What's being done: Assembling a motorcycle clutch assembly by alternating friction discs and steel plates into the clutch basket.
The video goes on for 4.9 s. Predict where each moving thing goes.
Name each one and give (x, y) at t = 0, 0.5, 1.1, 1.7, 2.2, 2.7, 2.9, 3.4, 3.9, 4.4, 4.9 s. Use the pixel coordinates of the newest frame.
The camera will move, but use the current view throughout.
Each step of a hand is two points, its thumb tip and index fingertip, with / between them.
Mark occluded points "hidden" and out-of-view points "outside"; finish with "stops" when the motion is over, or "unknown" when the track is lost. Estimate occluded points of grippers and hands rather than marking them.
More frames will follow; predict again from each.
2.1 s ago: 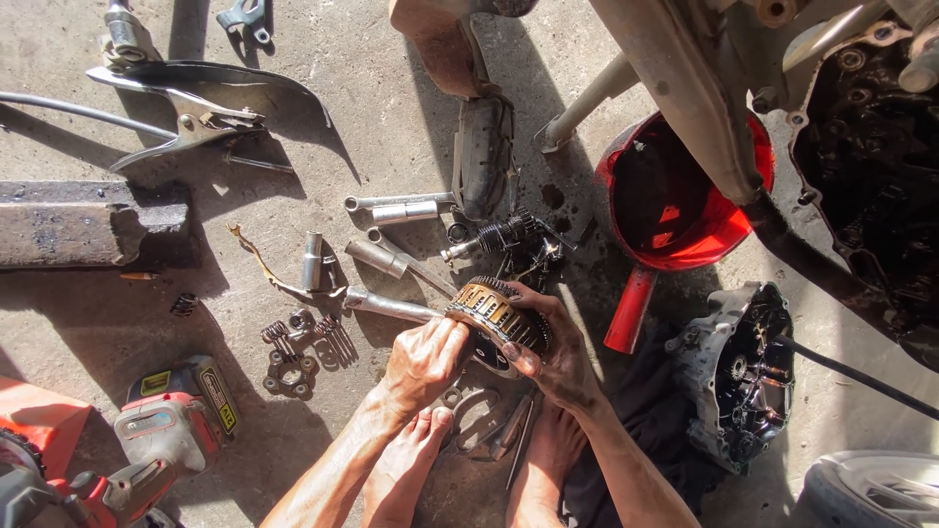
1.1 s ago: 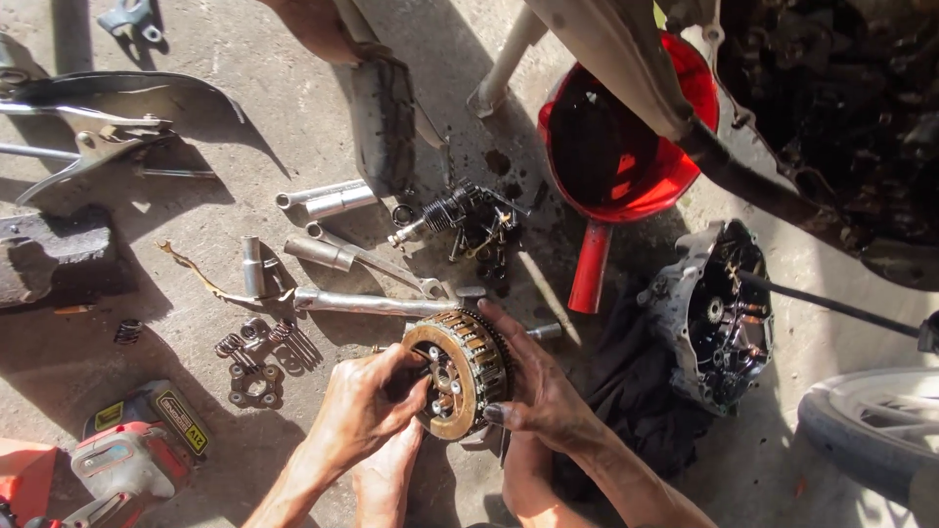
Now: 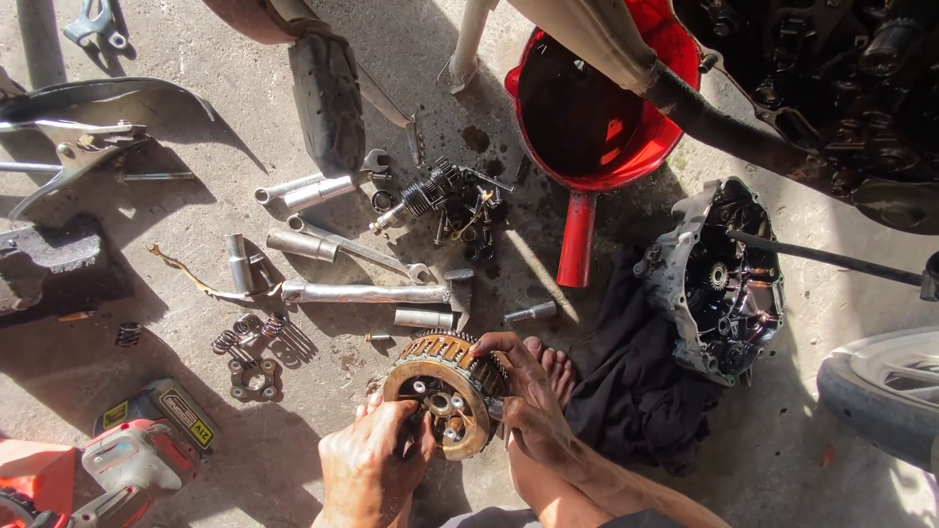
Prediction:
round bronze clutch assembly: (445, 395) (431, 394) (429, 397) (427, 397) (424, 397) (421, 398) (419, 397) (442, 324) (461, 304) stops
left hand: (424, 415)/(411, 412) (413, 417)/(398, 411) (413, 422)/(397, 414) (406, 419)/(396, 411) (401, 418)/(395, 418) (400, 415)/(393, 414) (400, 414)/(393, 414) (424, 351)/(410, 348) (439, 321)/(439, 318) stops
right hand: (510, 406)/(476, 357) (473, 425)/(464, 353) (457, 441)/(445, 357) (475, 412)/(454, 360) (472, 418)/(453, 363) (478, 399)/(456, 362) (469, 417)/(443, 354) (459, 327)/(469, 279) (486, 319)/(504, 278) (485, 330)/(490, 322) (480, 329)/(492, 329)

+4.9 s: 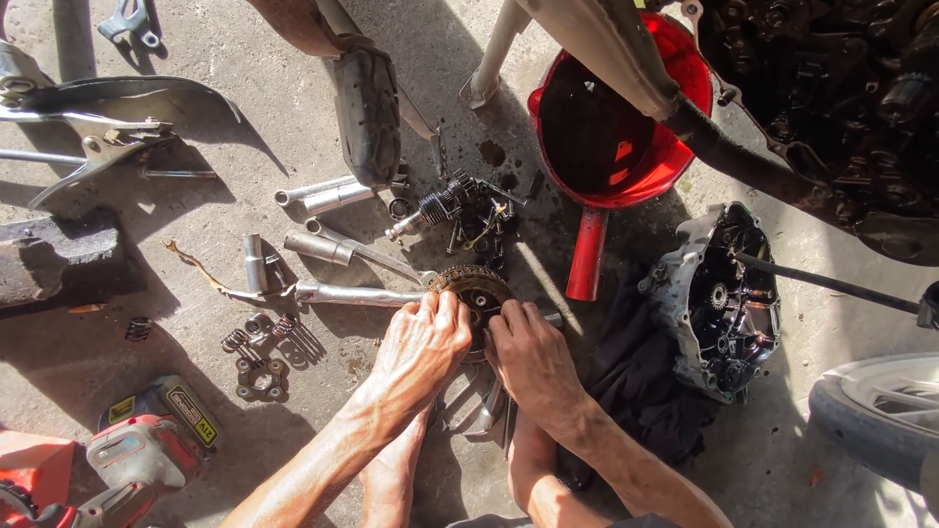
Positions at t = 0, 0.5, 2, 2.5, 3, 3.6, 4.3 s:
round bronze clutch assembly: (469, 308) (469, 307) (329, 300) (322, 291) stops
left hand: (453, 328)/(453, 321) (459, 328)/(457, 323) (298, 293)/(295, 268) (311, 293)/(310, 276) (315, 287)/(318, 286) stops
right hand: (488, 337)/(501, 338) (486, 344)/(498, 339) (363, 308)/(362, 295) (357, 300)/(361, 289) (360, 297)/(373, 289) stops

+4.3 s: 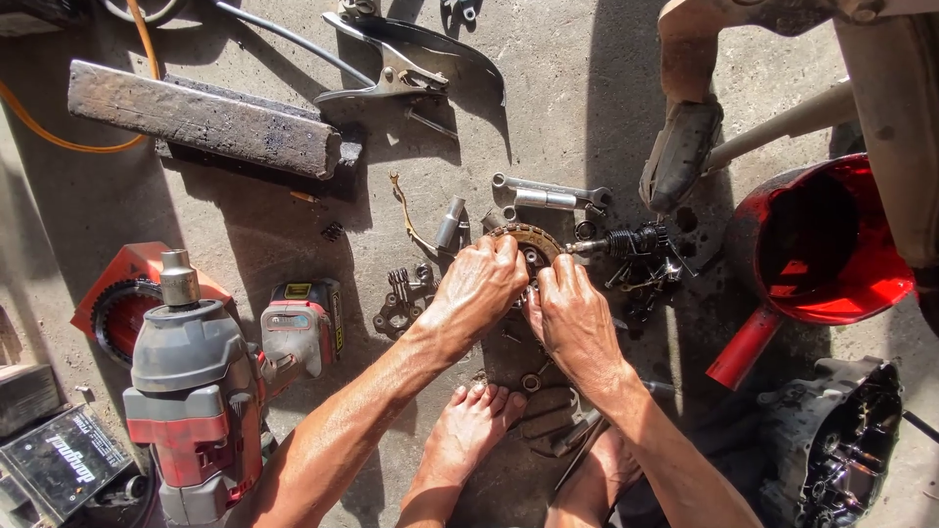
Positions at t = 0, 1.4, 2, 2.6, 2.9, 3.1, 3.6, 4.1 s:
dark metal clutch lifter plate with holes: (396, 317) (544, 454) (543, 400) (510, 411) (521, 389) (585, 398) (571, 347) hidden
clutch coil spring: (399, 285) (399, 285) (399, 285) (399, 285) (399, 285) (404, 295) (510, 283) (504, 268)
left hand: (508, 266)/(503, 265) (521, 462)/(536, 455) (580, 364)/(552, 305) (515, 348)/(487, 300) (385, 296)/(376, 271) (403, 314)/(399, 267) (508, 289)/(507, 274) (459, 286)/(462, 256)
right hand: (535, 294)/(547, 288) (579, 479)/(586, 432) (529, 414)/(526, 390) (506, 426)/(519, 400) (557, 404)/(546, 380) (602, 391)/(580, 379) (556, 364)/(562, 357) (490, 351)/(488, 330)

